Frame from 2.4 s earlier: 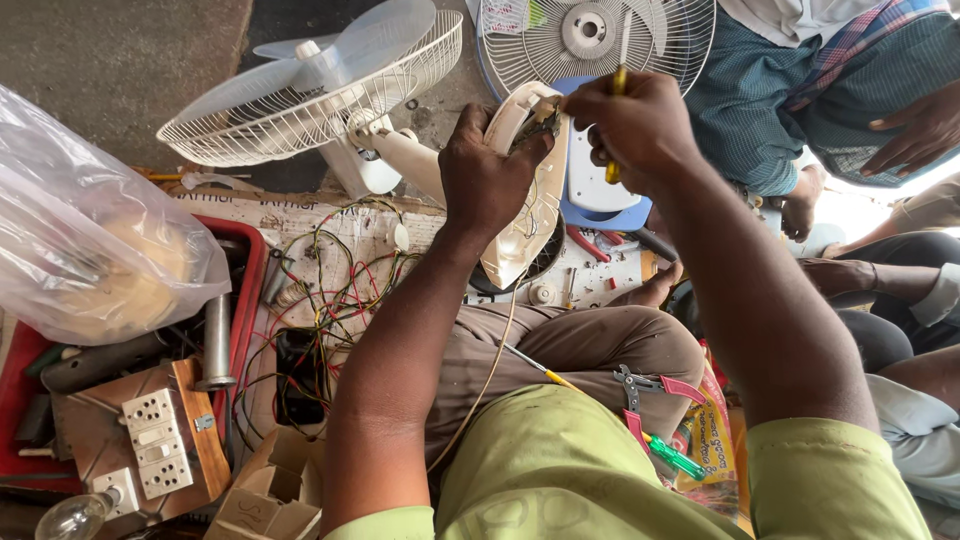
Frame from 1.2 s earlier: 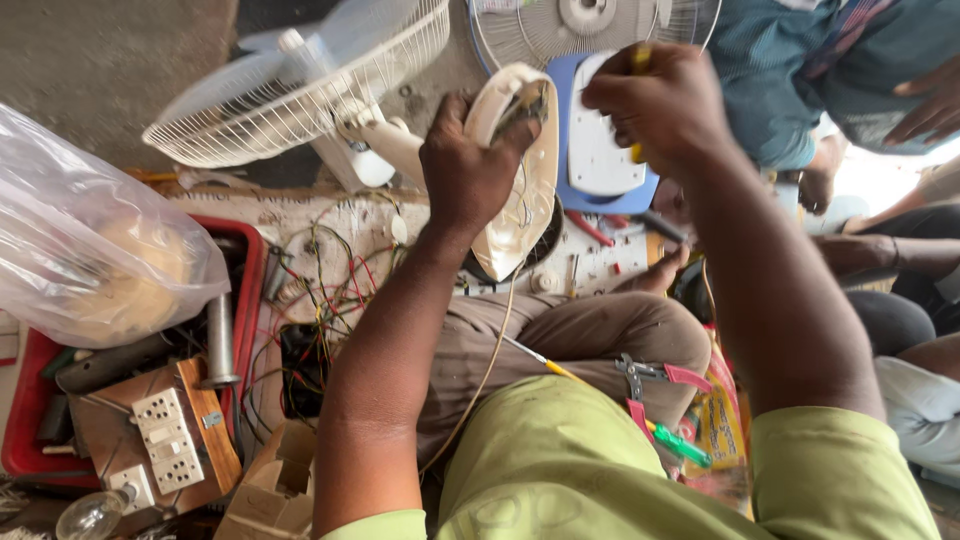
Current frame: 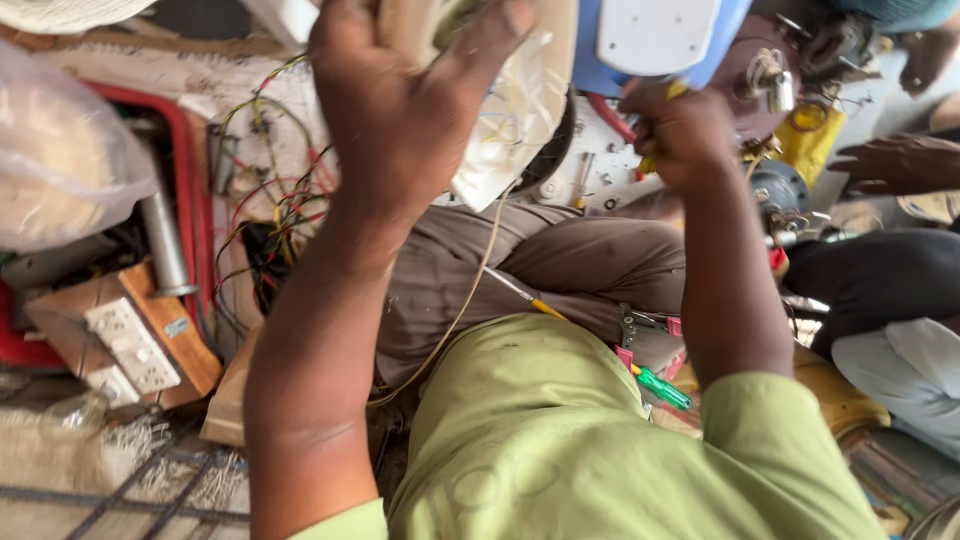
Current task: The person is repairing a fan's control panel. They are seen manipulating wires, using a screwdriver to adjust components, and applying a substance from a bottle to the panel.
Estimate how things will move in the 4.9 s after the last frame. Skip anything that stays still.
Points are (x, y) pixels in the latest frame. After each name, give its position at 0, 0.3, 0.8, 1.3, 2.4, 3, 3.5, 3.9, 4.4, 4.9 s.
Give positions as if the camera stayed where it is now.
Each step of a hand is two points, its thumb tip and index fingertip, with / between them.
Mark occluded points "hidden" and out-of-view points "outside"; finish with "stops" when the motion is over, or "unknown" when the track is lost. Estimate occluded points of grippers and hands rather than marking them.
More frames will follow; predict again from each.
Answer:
push-button fan switch assembly: (479, 36) (478, 49) (444, 35) (455, 45) (560, 165) (563, 188) (529, 210) (446, 238) (402, 265) (586, 294)
small yellow screwdriver: (665, 112) (617, 92) (542, 82) (557, 76) (612, 189) (613, 198) (603, 210) (606, 195) (609, 185) (609, 185)
left hand: (518, 6)/(462, 6) (453, 8)/(447, 35) outside outside (496, 268)/(437, 202) (543, 264)/(522, 212) (546, 263)/(514, 171) (488, 274)/(427, 189) (464, 286)/(421, 198) (579, 335)/(551, 249)
right hand: (632, 98)/(629, 102) (582, 35)/(554, 40) (480, 25)/(489, 43) (500, 31)/(503, 43) (589, 186)/(573, 114) (597, 184)/(577, 146) (564, 210)/(548, 177) (665, 177)/(678, 154) (794, 255)/(786, 260) (762, 307)/(764, 298)

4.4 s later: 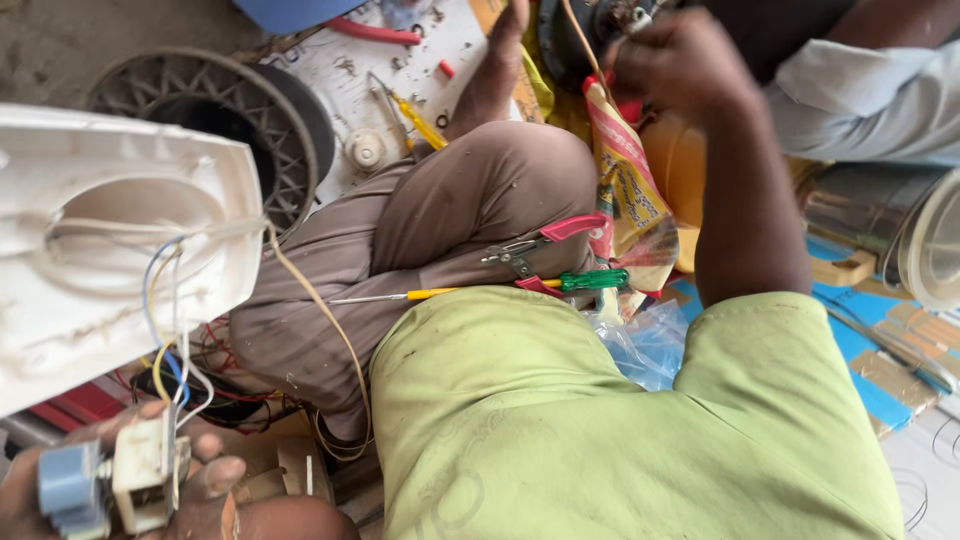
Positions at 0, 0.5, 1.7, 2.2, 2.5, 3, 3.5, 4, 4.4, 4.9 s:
push-button fan switch assembly: (120, 480) (331, 370) (408, 217) (415, 239) (381, 275) (370, 285) (355, 299) (289, 341) (259, 328) (236, 290)
oil squeeze bottle with red cap: hidden hidden (11, 499) (29, 496) (86, 453) (330, 273) (396, 166) (386, 171) (498, 105) (467, 141)
wooden socket test board with bulb: (114, 539) (114, 539) outside outside stops
left hand: (230, 423)/(94, 388) (375, 388)/(247, 367) (24, 531)/(11, 534) outside outside (372, 313)/(302, 233) (407, 392)/(276, 321) (330, 364)/(211, 355) (287, 360)/(180, 325) (233, 328)/(191, 285)
right hand: (616, 70)/(614, 77) (621, 136)/(619, 125) (412, 189)/(394, 186) (429, 210)/(389, 183) (401, 274)/(353, 225) (420, 326)/(310, 231) (464, 257)/(360, 209) (459, 270)/(332, 168) (551, 160)/(499, 59) (517, 184)/(525, 56)

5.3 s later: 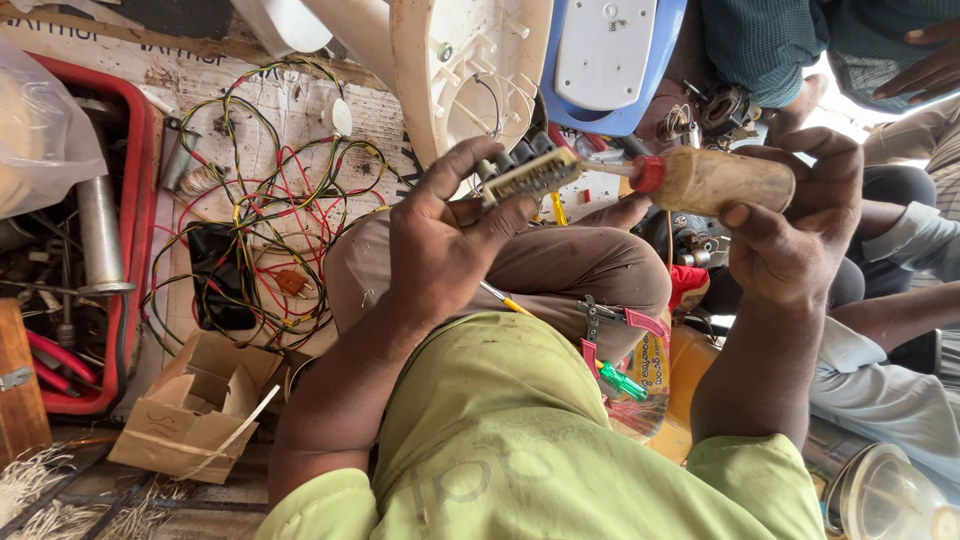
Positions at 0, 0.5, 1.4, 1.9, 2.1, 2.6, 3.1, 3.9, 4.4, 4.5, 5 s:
push-button fan switch assembly: (530, 172) (536, 200) (534, 205) (537, 202) (538, 201) (534, 188) (529, 186) (543, 180) (543, 182) (545, 183) (551, 182)
oil squeeze bottle with red cap: (715, 181) (733, 193) (736, 204) (738, 199) (737, 200) (743, 205) (714, 201) (729, 196) (714, 194) (713, 194) (695, 194)
left hand: (523, 204)/(499, 146) (534, 236)/(509, 168) (531, 233)/(512, 178) (533, 229)/(513, 175) (535, 228)/(516, 175) (525, 219)/(504, 157) (518, 207)/(500, 157) (527, 223)/(504, 149) (528, 225)/(506, 150) stops
right hand: (738, 211)/(797, 147) (756, 221)/(819, 154) (750, 235)/(846, 172) (754, 237)/(853, 169) (750, 232)/(851, 166) (768, 229)/(828, 176) (732, 230)/(803, 178) (743, 222)/(817, 174) (729, 222)/(803, 172) (732, 223)/(803, 171) (715, 223)/(787, 164)

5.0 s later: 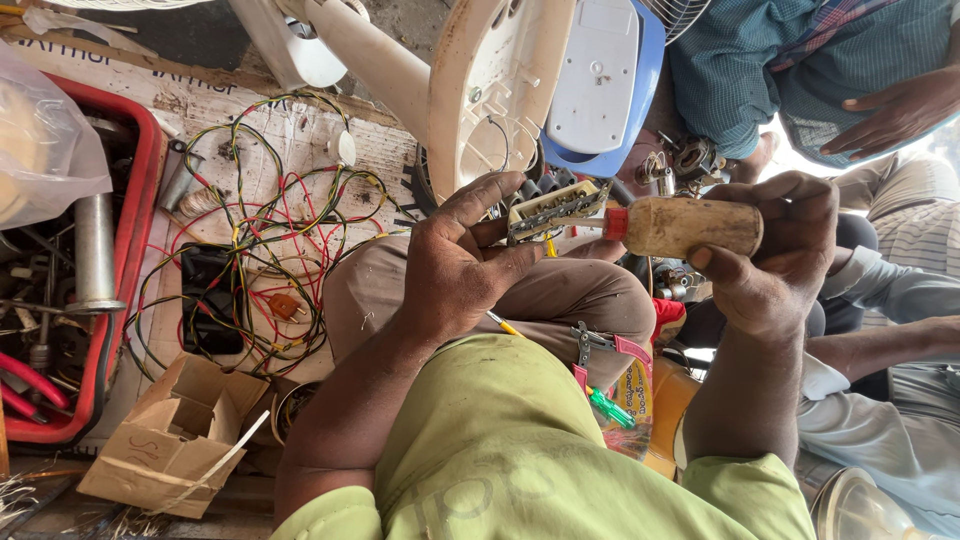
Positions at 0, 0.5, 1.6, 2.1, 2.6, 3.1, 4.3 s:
push-button fan switch assembly: (557, 210) (558, 207) (558, 205) (553, 204) (551, 190) (586, 170) (586, 249)
oil squeeze bottle with red cap: (686, 226) (680, 230) (689, 227) (736, 221) (711, 210) (808, 234) hidden
left hand: (539, 250)/(520, 179) (539, 248)/(521, 177) (540, 248)/(521, 177) (533, 246)/(517, 175) (524, 212)/(519, 175) (543, 172)/(544, 138) (579, 257)/(586, 236)
right hand: (705, 253)/(767, 203) (696, 257)/(757, 201) (708, 252)/(768, 203) (769, 243)/(762, 203) (749, 234)/(732, 198) (793, 257)/(820, 219) (642, 229)/(593, 233)

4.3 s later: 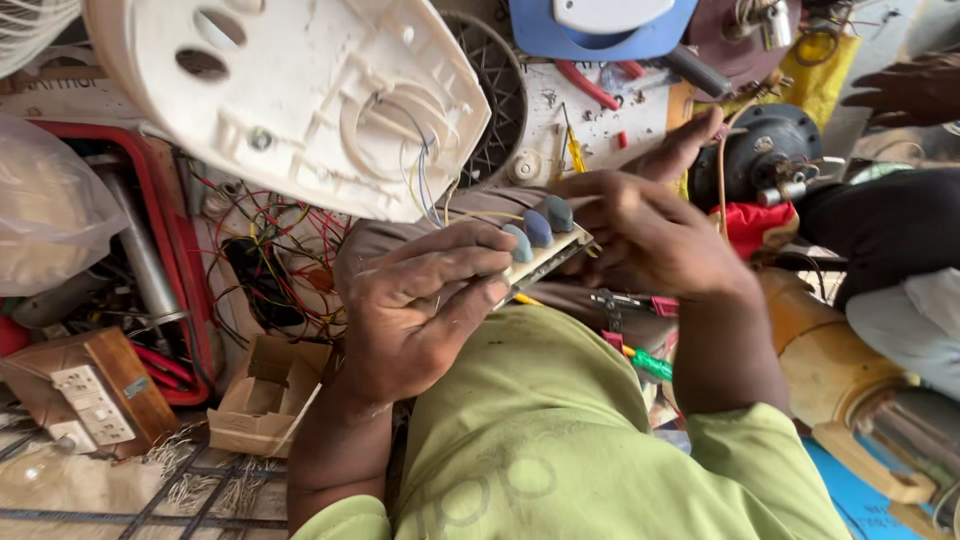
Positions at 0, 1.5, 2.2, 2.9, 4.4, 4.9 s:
push-button fan switch assembly: (540, 245) (477, 262) (486, 253) (492, 266) (491, 269) (491, 277)
left hand: (498, 283)/(501, 257) (463, 298)/(448, 238) (454, 283)/(451, 236) (458, 294)/(455, 250) (462, 303)/(451, 256) (461, 315)/(446, 262)
right hand: (632, 191)/(581, 194) (519, 276)/(511, 224) (528, 272)/(520, 223) (535, 257)/(526, 228) (528, 273)/(529, 225) (530, 292)/(529, 236)

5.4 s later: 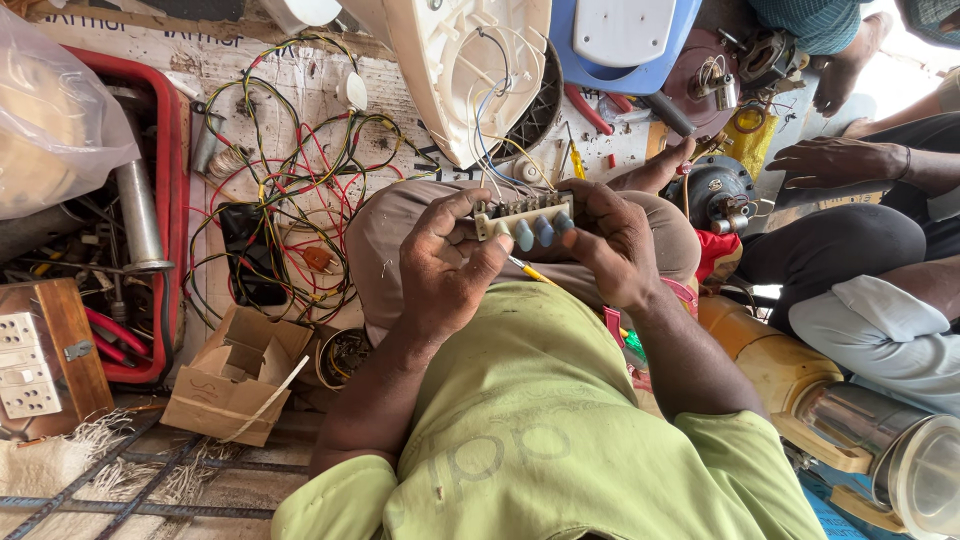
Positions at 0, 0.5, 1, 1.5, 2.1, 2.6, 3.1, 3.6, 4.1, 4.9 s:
push-button fan switch assembly: (525, 218) (529, 218) (532, 219) (526, 219) (532, 219) (526, 222) (540, 215) (536, 203) (533, 205) (528, 157)
left hand: (501, 241)/(488, 194) (505, 239)/(496, 192) (506, 243)/(495, 191) (504, 242)/(493, 191) (511, 238)/(500, 194) (507, 244)/(491, 193) (504, 210)/(509, 213) (503, 189)/(511, 202) (503, 192)/(505, 207) (461, 148)/(475, 158)
right hand: (573, 234)/(557, 191) (572, 243)/(562, 190) (553, 234)/(561, 193) (554, 244)/(559, 193) (553, 248)/(560, 191) (530, 249)/(552, 196) (590, 194)/(569, 205) (579, 175)/(571, 195) (578, 173)/(571, 198) (588, 199)/(574, 140)

